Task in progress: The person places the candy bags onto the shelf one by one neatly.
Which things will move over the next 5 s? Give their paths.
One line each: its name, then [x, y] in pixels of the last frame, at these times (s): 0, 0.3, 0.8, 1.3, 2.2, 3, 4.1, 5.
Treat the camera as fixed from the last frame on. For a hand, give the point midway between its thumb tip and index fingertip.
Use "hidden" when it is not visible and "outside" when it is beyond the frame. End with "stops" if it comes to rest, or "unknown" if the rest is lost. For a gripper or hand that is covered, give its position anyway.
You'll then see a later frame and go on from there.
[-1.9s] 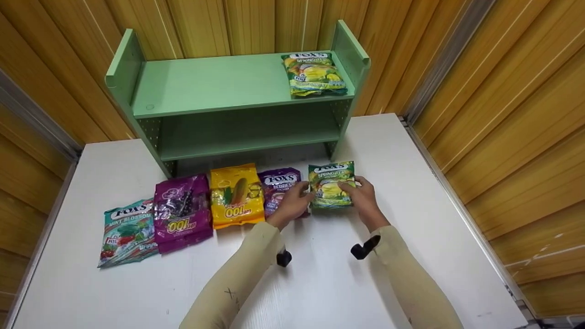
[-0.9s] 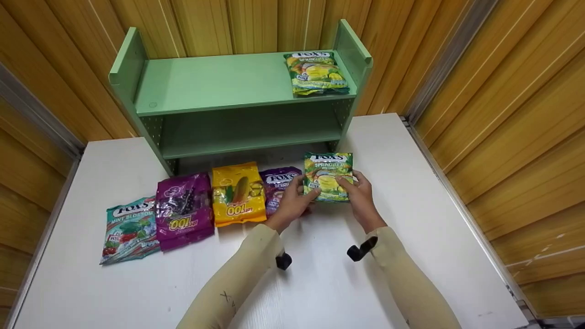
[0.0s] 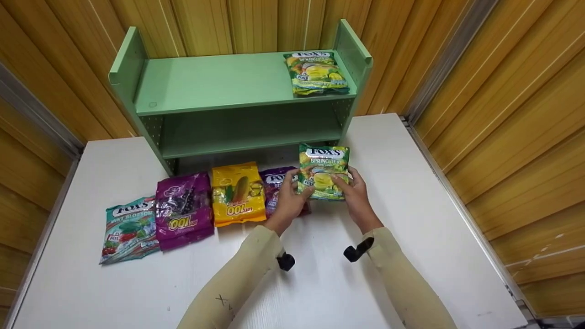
green Fox's Spring Tea candy bag: [324, 172] [322, 170] [316, 165] [308, 162] [297, 158] [283, 147] [265, 127] [264, 113]
left hand: [313, 180] [311, 179] [305, 175] [298, 172] [286, 171] [273, 163] [254, 144] [252, 125]
right hand: [341, 172] [340, 172] [336, 176] [330, 178] [320, 173] [318, 167] [306, 162] [302, 145]

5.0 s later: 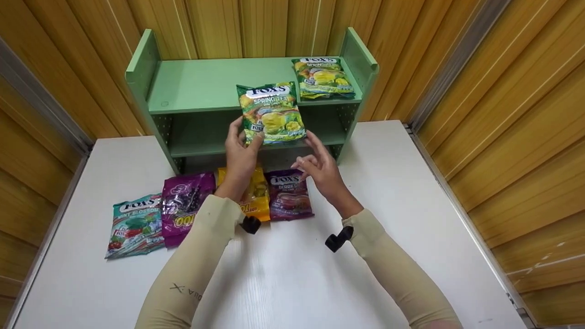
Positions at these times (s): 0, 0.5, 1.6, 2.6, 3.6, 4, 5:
green Fox's Spring Tea candy bag: [271, 114] [271, 108] [271, 104] [269, 97] [264, 87] [263, 83] [264, 81]
left hand: [259, 126] [260, 119] [259, 121] [257, 116] [251, 108] [251, 106] [254, 103]
right hand: [308, 147] [307, 138] [302, 133] [299, 122] [293, 109] stops

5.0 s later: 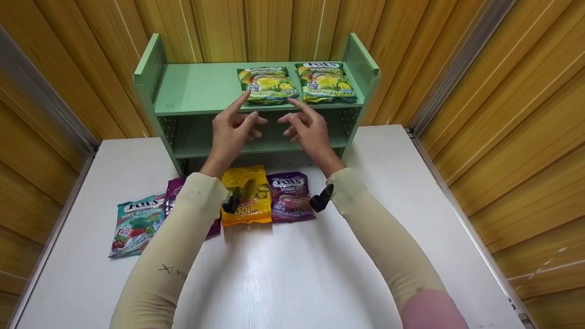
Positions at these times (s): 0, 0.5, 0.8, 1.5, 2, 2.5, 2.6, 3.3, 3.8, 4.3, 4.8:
purple Lot 100 gummy bag: [175, 195] [175, 195] [175, 195] [175, 195] [175, 195] [175, 195] [175, 195] [175, 195] [164, 219] [174, 216] [180, 214]
left hand: [258, 105] [239, 127] [216, 130] [180, 145] [157, 162] [142, 177] [140, 180] [143, 197] [165, 205] [173, 208] [176, 209]
right hand: [293, 110] [267, 136] [254, 144] [228, 156] [209, 169] [192, 181] [189, 183] [182, 208] [192, 220] unknown

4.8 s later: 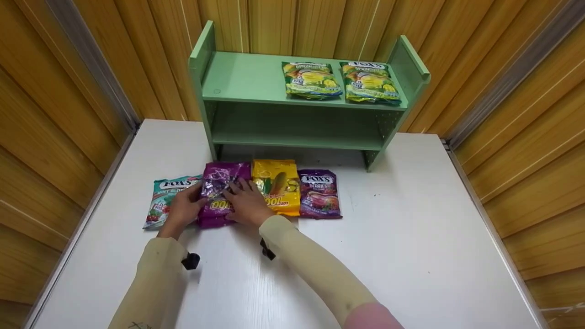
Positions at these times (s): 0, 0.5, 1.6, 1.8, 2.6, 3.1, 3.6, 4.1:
purple Lot 100 gummy bag: [226, 195] [232, 194] [256, 193] stops
yellow Lot 100 gummy bag: [276, 187] [283, 188] [307, 188] stops
purple Fox's Berries candy bag: [319, 194] [327, 194] [350, 194] stops
left hand: [208, 192] [217, 193] [241, 191] [243, 191] [240, 188] [222, 181] [194, 180] [176, 184]

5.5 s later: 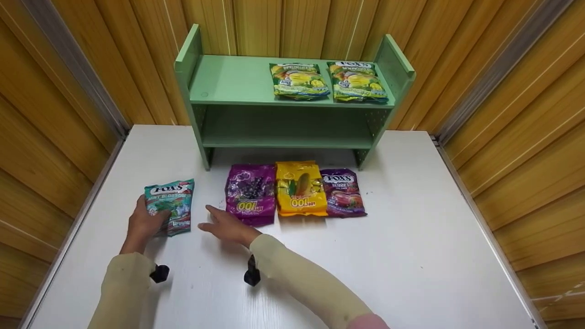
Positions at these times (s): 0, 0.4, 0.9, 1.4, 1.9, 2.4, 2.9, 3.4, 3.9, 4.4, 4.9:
teal Fox's Mint Blossom candy bag: [168, 208] [171, 208] [177, 208] [188, 210] [189, 210] [190, 209] [191, 207] [189, 205] [186, 197] [192, 189] [204, 185]
left hand: [159, 205] [164, 209] [170, 209] [177, 203] [168, 207] [177, 203] [178, 202] [174, 201] [170, 195] [175, 188] [187, 181]
right hand: [206, 217] [208, 216] [208, 217] [208, 217] [207, 217] [208, 217] [205, 217] [205, 216] [205, 212] [214, 202] [222, 194]

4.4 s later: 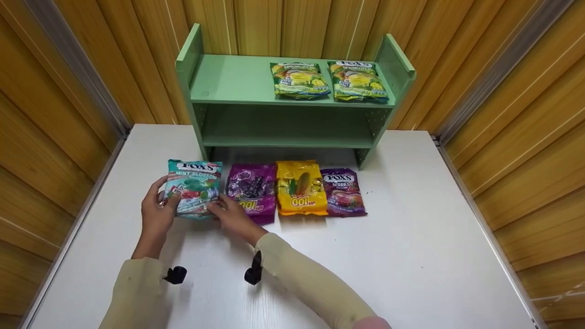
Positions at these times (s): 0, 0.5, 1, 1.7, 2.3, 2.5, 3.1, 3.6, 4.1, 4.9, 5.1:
teal Fox's Mint Blossom candy bag: [193, 188] [205, 183] [218, 176] [227, 166] [233, 146] [234, 139] [236, 116] [239, 107] [243, 103] [239, 96] [239, 96]
left hand: [176, 186] [188, 180] [201, 175] [209, 166] [213, 147] [214, 140] [217, 117] [221, 107] [224, 102] [219, 109] [219, 111]
right hand: [214, 201] [222, 193] [231, 186] [242, 175] [248, 156] [250, 148] [263, 132] [271, 125] [275, 120] [270, 114] [271, 113]

